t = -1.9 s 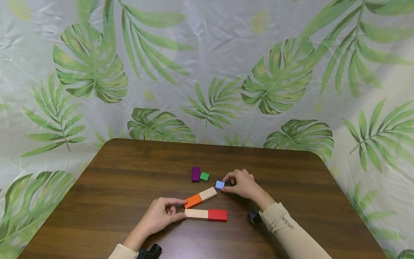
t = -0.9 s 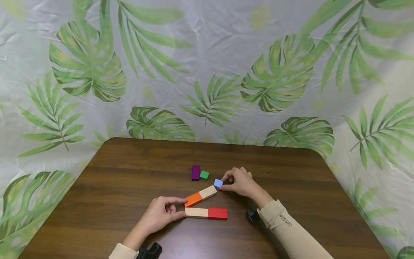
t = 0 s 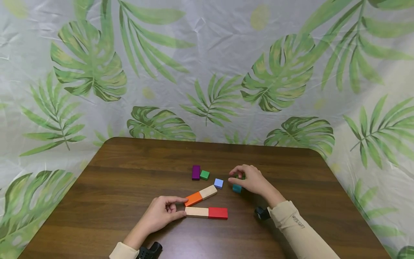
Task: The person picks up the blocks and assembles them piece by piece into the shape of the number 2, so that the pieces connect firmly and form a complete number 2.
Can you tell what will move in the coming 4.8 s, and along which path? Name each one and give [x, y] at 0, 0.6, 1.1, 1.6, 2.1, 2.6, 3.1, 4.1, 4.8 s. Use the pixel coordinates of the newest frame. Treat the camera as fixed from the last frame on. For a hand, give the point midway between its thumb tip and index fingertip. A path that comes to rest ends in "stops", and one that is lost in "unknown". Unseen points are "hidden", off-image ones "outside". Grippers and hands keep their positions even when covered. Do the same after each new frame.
teal square block: [237, 189] [237, 187] [237, 185] [239, 183] [237, 181] [236, 181] [235, 177] [224, 173] [221, 174]
right hand: [232, 177] [237, 186] [238, 184] [240, 183] [237, 181] [239, 182] [237, 177] [227, 172] [225, 172]

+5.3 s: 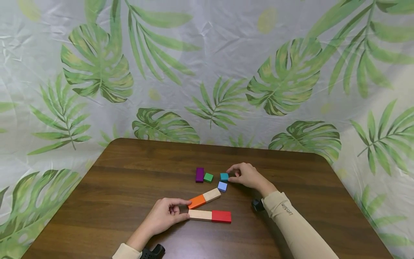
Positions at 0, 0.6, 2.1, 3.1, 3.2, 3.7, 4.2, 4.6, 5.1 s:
right hand: [230, 176] [228, 177] [233, 175] [253, 181] stops

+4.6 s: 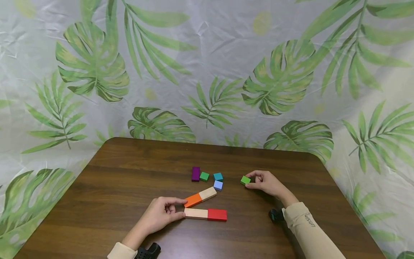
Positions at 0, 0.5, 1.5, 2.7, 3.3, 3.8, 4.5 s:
lime green square block: [245, 180] [245, 180] [231, 168] [222, 165] [221, 165] [218, 165] [214, 167]
right hand: [248, 181] [248, 181] [235, 168] [225, 165] [225, 164] [224, 164] [220, 165]

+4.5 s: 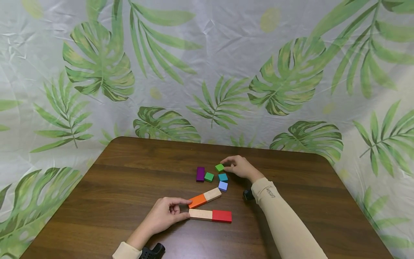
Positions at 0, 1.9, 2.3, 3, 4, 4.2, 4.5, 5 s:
right hand: [225, 166] [222, 168] [222, 168] [211, 165] [205, 168] [204, 169] stops

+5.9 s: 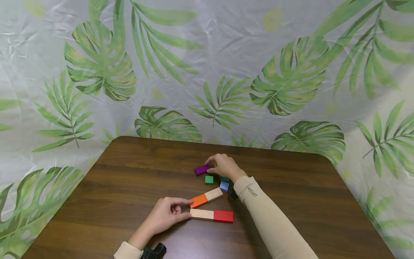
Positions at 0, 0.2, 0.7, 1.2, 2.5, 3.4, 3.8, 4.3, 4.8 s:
right hand: [208, 168] [210, 168] [212, 168] [212, 168] [213, 171] [210, 179] stops

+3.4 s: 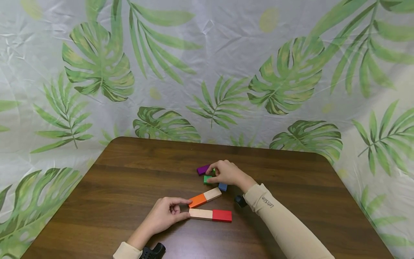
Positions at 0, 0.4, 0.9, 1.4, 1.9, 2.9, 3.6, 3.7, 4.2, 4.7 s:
green square block: [208, 180] [207, 180] [208, 180] [206, 180] [205, 181] [195, 178] [193, 179] [193, 178] [194, 177] hidden
right hand: [209, 178] [210, 180] [210, 180] [209, 181] [208, 180] [200, 179] [195, 178] stops

